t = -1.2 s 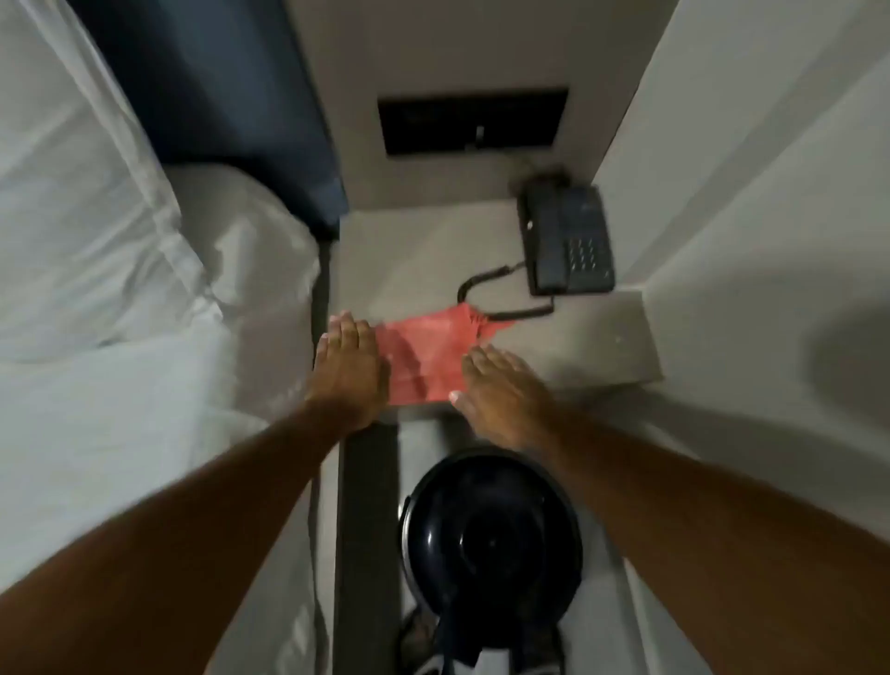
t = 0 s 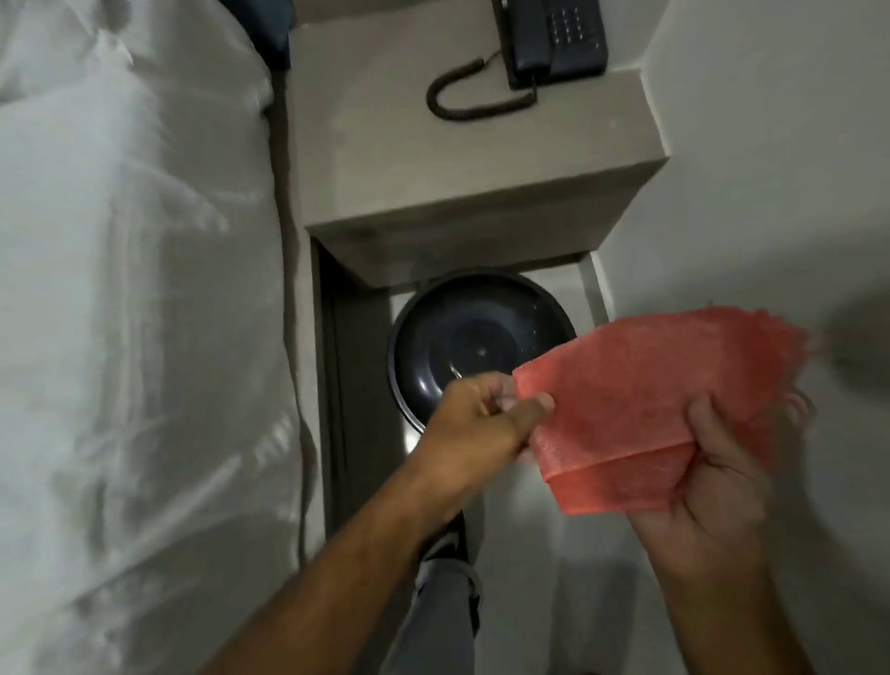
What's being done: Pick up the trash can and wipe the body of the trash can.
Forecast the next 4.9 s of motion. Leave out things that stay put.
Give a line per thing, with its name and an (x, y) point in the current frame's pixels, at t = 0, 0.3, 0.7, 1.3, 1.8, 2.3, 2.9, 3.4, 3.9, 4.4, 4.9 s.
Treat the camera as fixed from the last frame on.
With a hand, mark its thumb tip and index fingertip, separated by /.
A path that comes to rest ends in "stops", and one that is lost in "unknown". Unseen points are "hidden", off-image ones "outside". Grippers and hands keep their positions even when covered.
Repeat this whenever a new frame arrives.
red rag: (654, 404) (642, 476) (587, 426) (502, 381) (466, 425) (540, 361) (553, 402) (554, 410) (533, 409) (448, 417) (471, 410)
black lidded trash can: (480, 348) (485, 371) (491, 377) (456, 354) (464, 359) (462, 371) (487, 368) (491, 389) (468, 375) (439, 348) (434, 352)
left hand: (544, 396)/(538, 408) (505, 464)/(495, 376) (494, 410)/(493, 334) (449, 372)/(473, 295) (435, 385)/(459, 301) (429, 390)/(455, 309) (466, 440)/(487, 373) (557, 428)/(519, 341) (473, 450)/(480, 373) (394, 391)/(399, 323) (399, 401)/(393, 323)
right hand: (690, 387)/(654, 359) (634, 479)/(630, 461) (574, 425)/(578, 411) (469, 401)/(491, 374) (459, 446)/(448, 436) (528, 378)/(518, 372) (527, 417)/(534, 392) (553, 412)/(562, 396) (521, 414)/(519, 397) (443, 447)/(464, 406) (459, 425)/(483, 392)

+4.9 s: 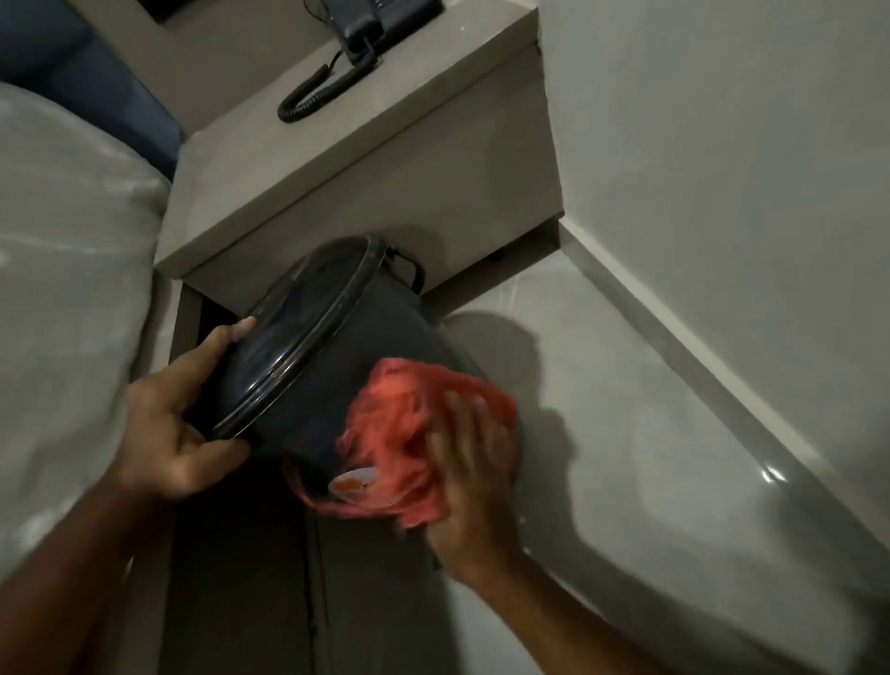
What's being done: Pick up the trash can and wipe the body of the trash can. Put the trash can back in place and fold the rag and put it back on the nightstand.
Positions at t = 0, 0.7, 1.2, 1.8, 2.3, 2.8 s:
red rag: (417, 438) (448, 474) (376, 406) (549, 373) outside outside
black lidded trash can: (355, 376) (371, 378) (381, 374) (375, 381) (372, 373) (372, 373)
left hand: (257, 434)/(243, 325) (263, 434)/(260, 322) (276, 454)/(242, 333) (430, 475)/(361, 364) outside outside
right hand: (406, 470)/(427, 403) (426, 491)/(467, 442) (382, 455)/(387, 406) (569, 350)/(567, 338) outside outside

